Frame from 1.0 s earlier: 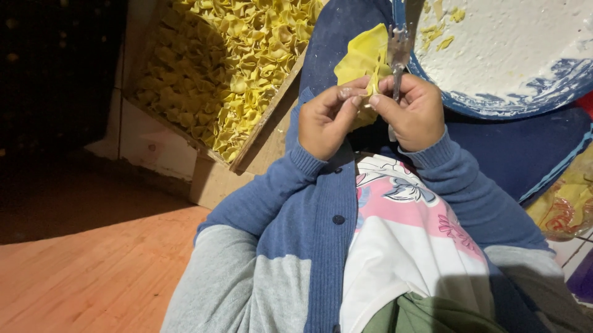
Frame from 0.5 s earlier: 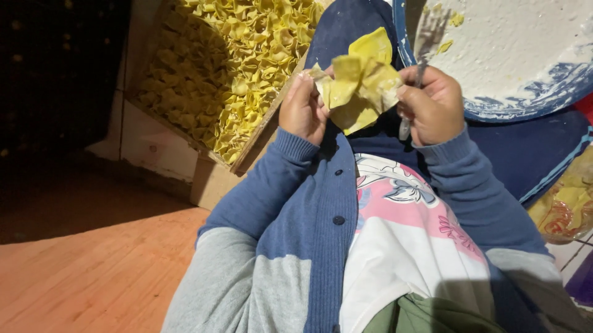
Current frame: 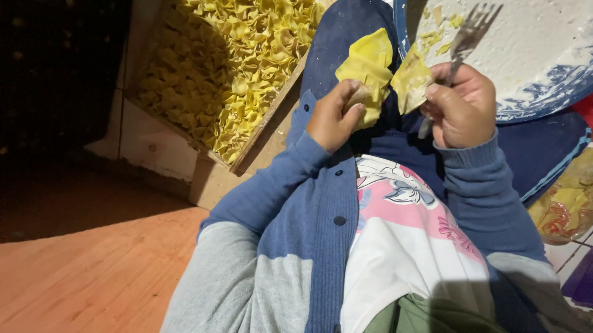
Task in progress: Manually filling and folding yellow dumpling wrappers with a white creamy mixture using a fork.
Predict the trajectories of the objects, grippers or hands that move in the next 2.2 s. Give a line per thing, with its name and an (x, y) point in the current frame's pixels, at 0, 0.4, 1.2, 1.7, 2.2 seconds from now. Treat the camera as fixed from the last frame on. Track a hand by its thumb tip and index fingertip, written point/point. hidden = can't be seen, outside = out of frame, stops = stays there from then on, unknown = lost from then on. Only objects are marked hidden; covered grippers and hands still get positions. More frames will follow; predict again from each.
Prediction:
metal fork: (454, 68) (439, 73) (427, 77) (471, 61) (444, 71)
yellow dumpling wrapper: (411, 80) (396, 93) (381, 91) (424, 73) (405, 90)
yellow dumpling wrapper: hidden hidden hidden (328, 68) (376, 101)
left hand: (359, 107)/(363, 91) (377, 104)/(382, 94) (359, 88)/(362, 83) (314, 72)/(312, 74) (372, 103)/(374, 95)
right hand: (428, 87)/(428, 77) (403, 91)/(410, 85) (397, 89)/(400, 81) (441, 70)/(443, 65) (411, 84)/(416, 83)

